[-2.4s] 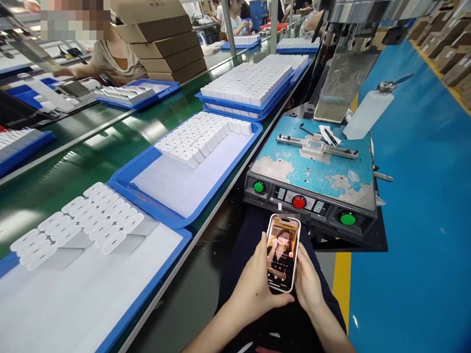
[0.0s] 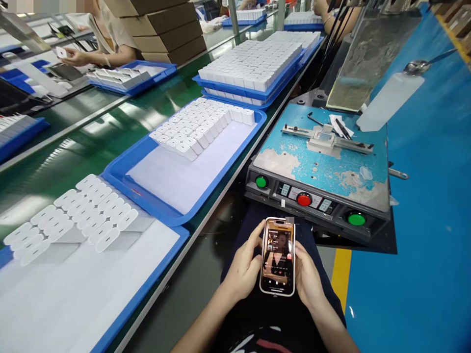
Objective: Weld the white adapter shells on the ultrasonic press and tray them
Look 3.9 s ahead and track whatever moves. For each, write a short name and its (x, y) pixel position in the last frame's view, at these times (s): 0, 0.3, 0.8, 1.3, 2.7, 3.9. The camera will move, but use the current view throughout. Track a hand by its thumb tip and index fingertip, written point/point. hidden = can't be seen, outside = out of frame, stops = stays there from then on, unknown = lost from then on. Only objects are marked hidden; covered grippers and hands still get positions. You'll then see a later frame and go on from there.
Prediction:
right hand: (293, 246)/(285, 242) (293, 247)/(285, 242) (292, 247)/(283, 241) (293, 247)/(285, 240) (275, 273)/(279, 235) (283, 273)/(281, 235)

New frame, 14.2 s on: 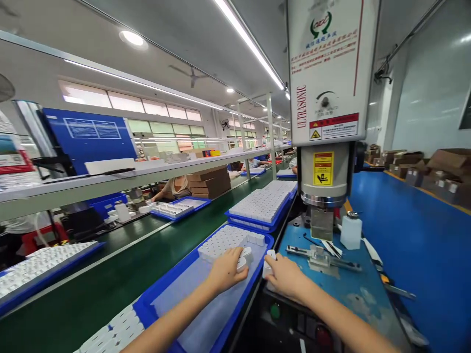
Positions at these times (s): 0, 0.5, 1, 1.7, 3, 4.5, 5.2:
bunch of white adapter shells: (244, 258) (329, 269) (331, 272) (323, 275) stops
white adapter shell: hidden (352, 276) (348, 286) (352, 276) hidden (319, 253) (319, 253)
left hand: (244, 269)/(244, 255) (334, 280)/(331, 265) (336, 284)/(332, 258) (293, 264)/(295, 264) (290, 265)/(293, 267) (287, 286)/(293, 282) (291, 279)/(293, 282)
right hand: (267, 277)/(265, 262) (347, 295)/(342, 278) (341, 297)/(346, 268) (363, 277)/(349, 269) unknown

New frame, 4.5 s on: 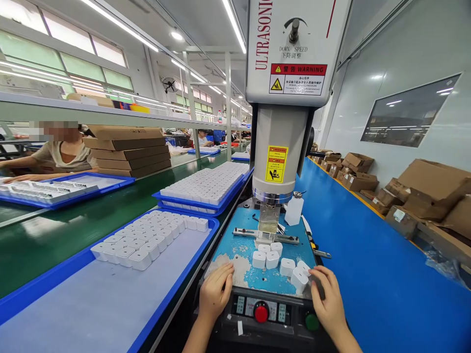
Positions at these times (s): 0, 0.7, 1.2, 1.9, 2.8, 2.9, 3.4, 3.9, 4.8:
white adapter shell: (265, 237) (265, 237) (268, 230) (232, 244) stops
white adapter shell: (303, 269) (304, 263) (303, 248) (299, 249) (271, 230) (272, 230) (265, 231) (265, 233) (266, 237)
left hand: (229, 276)/(237, 269) (234, 267)/(236, 269) (273, 232)/(264, 233) (235, 242)/(228, 243) (230, 244)/(222, 240) (229, 244)/(222, 240) (230, 245)/(223, 241) (227, 245)/(221, 245) (222, 269)/(227, 268)
right hand: (313, 285)/(307, 275) (310, 271)/(305, 262) (307, 254)/(308, 248) (304, 254)/(305, 248) (276, 233)/(273, 229) (275, 232)/(273, 229) (268, 231)/(265, 230) (270, 231)/(267, 232) (295, 299)/(288, 291)

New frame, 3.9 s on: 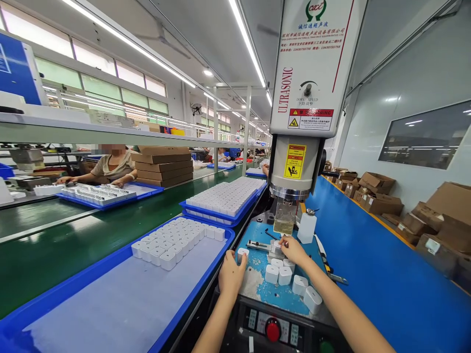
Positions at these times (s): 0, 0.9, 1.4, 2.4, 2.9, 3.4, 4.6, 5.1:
white adapter shell: (278, 247) (279, 251) (279, 251) (274, 235) (243, 264) stops
white adapter shell: (312, 299) (312, 299) (312, 296) (314, 297) (316, 300) (288, 246) (279, 247) (279, 249)
left hand: (242, 255)/(236, 254) (237, 278)/(241, 278) (259, 262)/(260, 264) (277, 239)/(268, 240) (247, 263)/(236, 262) (240, 283)/(242, 281) stops
right hand: (282, 246)/(280, 247) (308, 317)/(301, 308) (317, 304)/(315, 304) (318, 302)/(315, 302) (322, 304)/(319, 302) (291, 246)/(289, 246) (285, 246)/(282, 247) (295, 253)/(291, 252)

